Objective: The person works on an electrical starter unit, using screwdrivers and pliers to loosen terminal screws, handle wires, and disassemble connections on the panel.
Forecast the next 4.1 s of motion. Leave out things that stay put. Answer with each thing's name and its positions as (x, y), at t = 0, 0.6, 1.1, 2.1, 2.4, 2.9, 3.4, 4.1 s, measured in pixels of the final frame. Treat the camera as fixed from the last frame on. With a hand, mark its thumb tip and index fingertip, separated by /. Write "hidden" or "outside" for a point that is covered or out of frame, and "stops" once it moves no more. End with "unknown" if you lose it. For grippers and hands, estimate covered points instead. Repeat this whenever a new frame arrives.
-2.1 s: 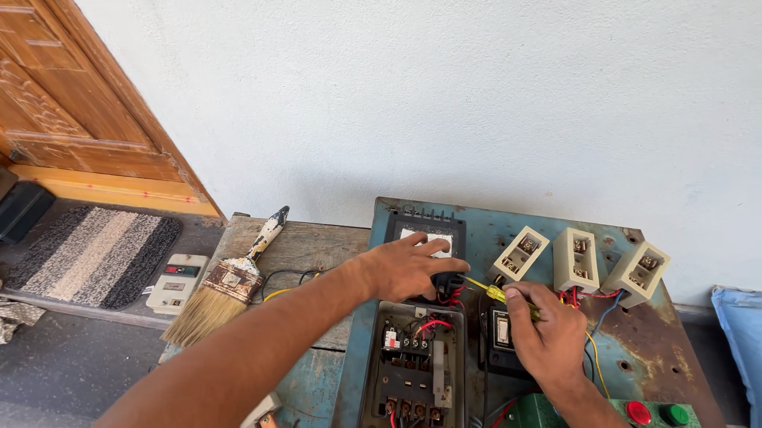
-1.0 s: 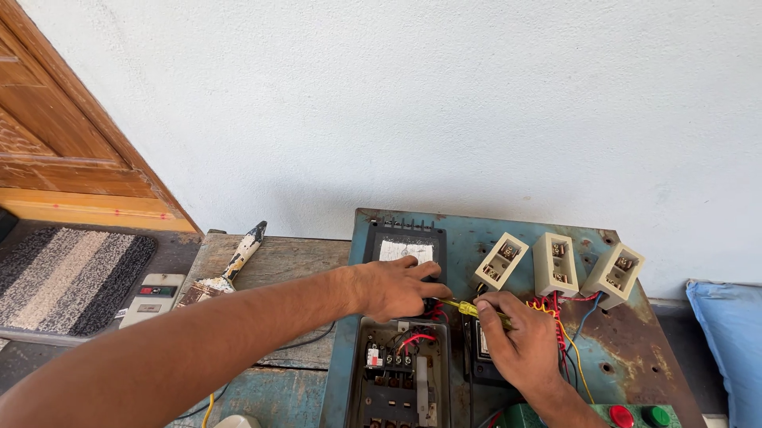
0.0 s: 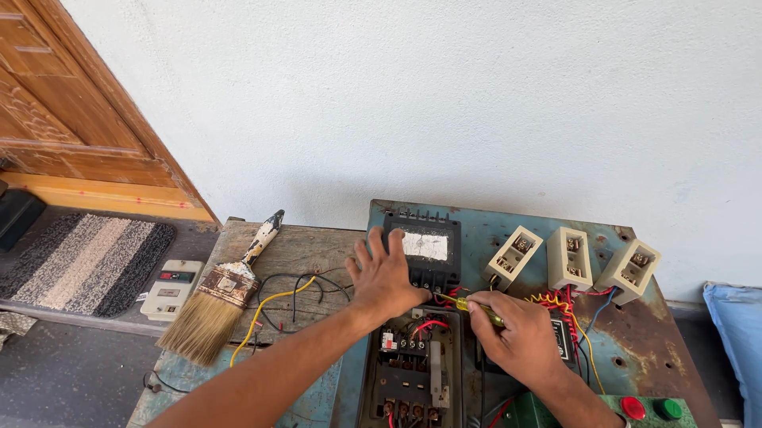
yellow tester screwdriver: (469, 307) (461, 314) (455, 315) (459, 317) (471, 313) (461, 310) (456, 302) (471, 293)
left hand: (428, 301)/(395, 235) (424, 304)/(388, 226) (420, 302)/(392, 228) (425, 303)/(394, 233) (414, 300)/(396, 233) (423, 304)/(422, 233) (427, 302)/(428, 244) (424, 298)/(428, 243)
right hand: (473, 310)/(473, 298) (460, 318)/(462, 305) (452, 327)/(454, 310) (459, 329)/(460, 307) (471, 322)/(473, 303) (469, 323)/(464, 301) (477, 329)/(454, 299) (476, 297)/(463, 290)

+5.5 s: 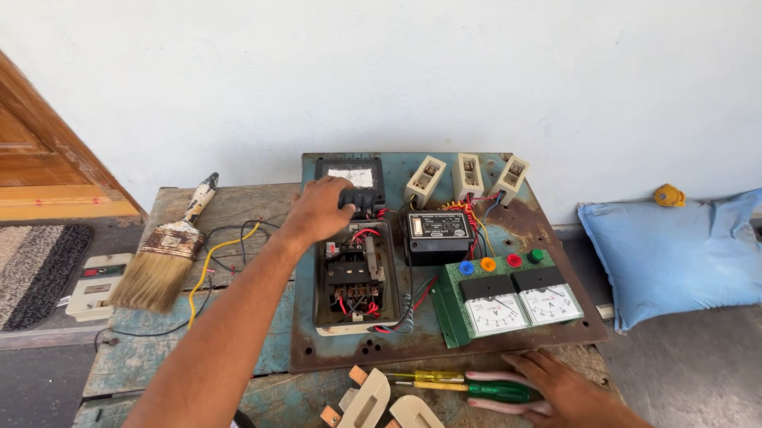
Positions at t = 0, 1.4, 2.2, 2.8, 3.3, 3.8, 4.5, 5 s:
pink-handled pliers: (506, 392) (382, 173) (355, 197) (365, 197) (405, 163) (416, 164) (437, 167) (432, 177)
black starter wire: (410, 267) (410, 267) (410, 267) (410, 267) (410, 267) (407, 246) stops
left hand: (351, 210)/(349, 186) (346, 217)/(354, 194) (336, 215)/(349, 195) (343, 215)/(349, 195) (350, 209)/(355, 195) (371, 219)/(369, 221) (373, 212)/(371, 212) (372, 212)/(367, 215)
right hand: (527, 419)/(507, 358) (383, 187)/(359, 155) (361, 207)/(323, 200) (368, 203)/(348, 208) (412, 171)/(402, 145) (421, 169)/(416, 138) (448, 170)/(449, 125) (436, 178)/(447, 149)

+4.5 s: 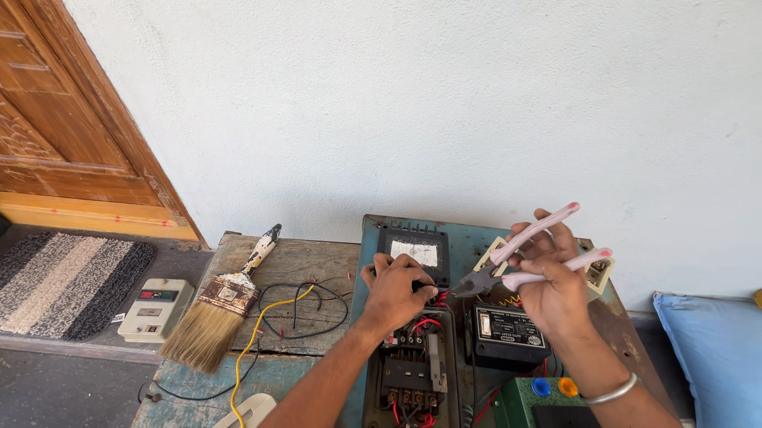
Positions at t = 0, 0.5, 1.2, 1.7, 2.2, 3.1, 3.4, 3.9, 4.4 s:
pink-handled pliers: (518, 262) (505, 263) (500, 268) (489, 263) (493, 267) (502, 259) (484, 262) (509, 266) (515, 277)
left hand: (434, 295)/(431, 293) (434, 294)/(426, 295) (431, 295)/(424, 299) (433, 288)/(424, 288) (434, 293)/(425, 295) (421, 302)/(411, 324) (425, 310)/(425, 305) stops
right hand: (532, 267)/(537, 215) (510, 265)/(526, 233) (524, 244)/(523, 248) (505, 232)/(493, 251) (518, 240)/(502, 253) (495, 241)/(501, 227) (489, 251)/(505, 236) (505, 265)/(516, 236) (551, 255)/(514, 236)

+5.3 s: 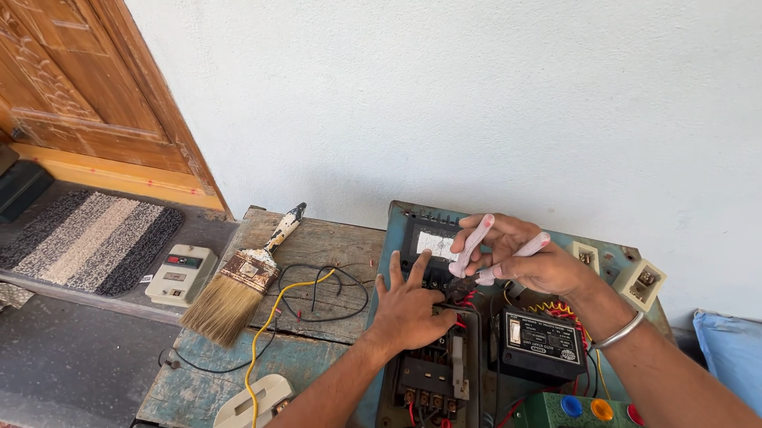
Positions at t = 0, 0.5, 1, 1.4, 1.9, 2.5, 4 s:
pink-handled pliers: (486, 259) (492, 259) (493, 262) (491, 266) (511, 271) stops
left hand: (451, 320)/(442, 311) (451, 320)/(447, 307) (452, 320)/(447, 308) (452, 321)/(447, 309) (435, 314)/(436, 308) stops
right hand: (496, 272)/(463, 224) (507, 271)/(486, 239) (509, 272)/(493, 241) (508, 274)/(489, 249) (526, 274)/(538, 263) (536, 278)/(549, 250) (537, 268)/(551, 249)

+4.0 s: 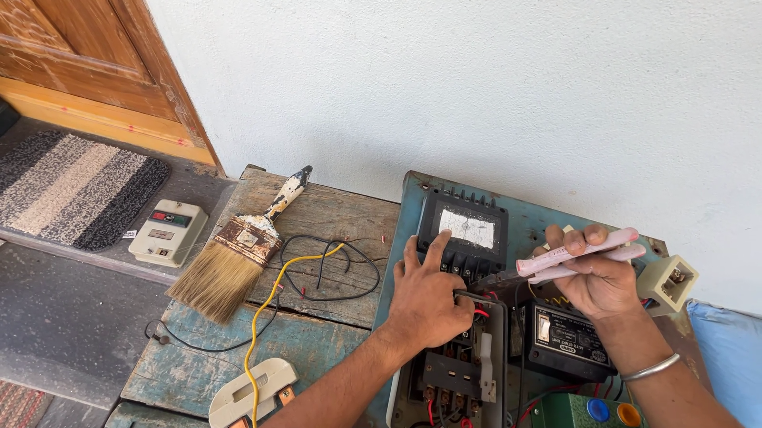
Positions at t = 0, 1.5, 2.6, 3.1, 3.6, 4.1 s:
pink-handled pliers: (550, 264) (541, 264) (532, 253) (529, 237) (607, 238) (629, 283)
left hand: (456, 307)/(455, 302) (453, 284)/(446, 303) (457, 292)/(452, 301) (464, 293)/(454, 312) (478, 262)/(467, 245) (656, 369)/(626, 319)
right hand: (574, 265)/(596, 247) (559, 258)/(575, 250) (560, 249)/(571, 210) (596, 240)/(602, 210) (679, 249)/(674, 246) outside/(706, 186)

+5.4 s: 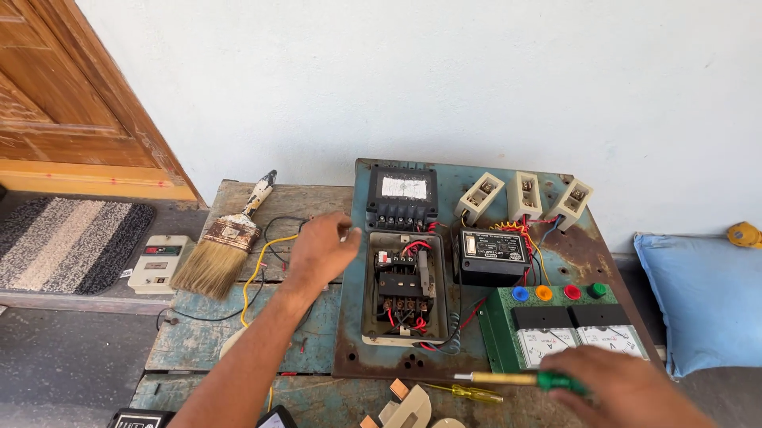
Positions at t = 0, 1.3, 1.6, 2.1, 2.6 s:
green-handled screwdriver: (530, 379) (440, 170) (441, 170) (423, 166) (414, 170)
left hand: (357, 232)/(351, 228) (401, 222)/(409, 217) (402, 222)/(409, 217) (412, 218)/(409, 208) (413, 196)/(418, 196)
right hand: (560, 399)/(551, 373) (444, 155)/(446, 136) (445, 155)/(448, 138) (413, 159)/(429, 144) (408, 149)/(400, 129)

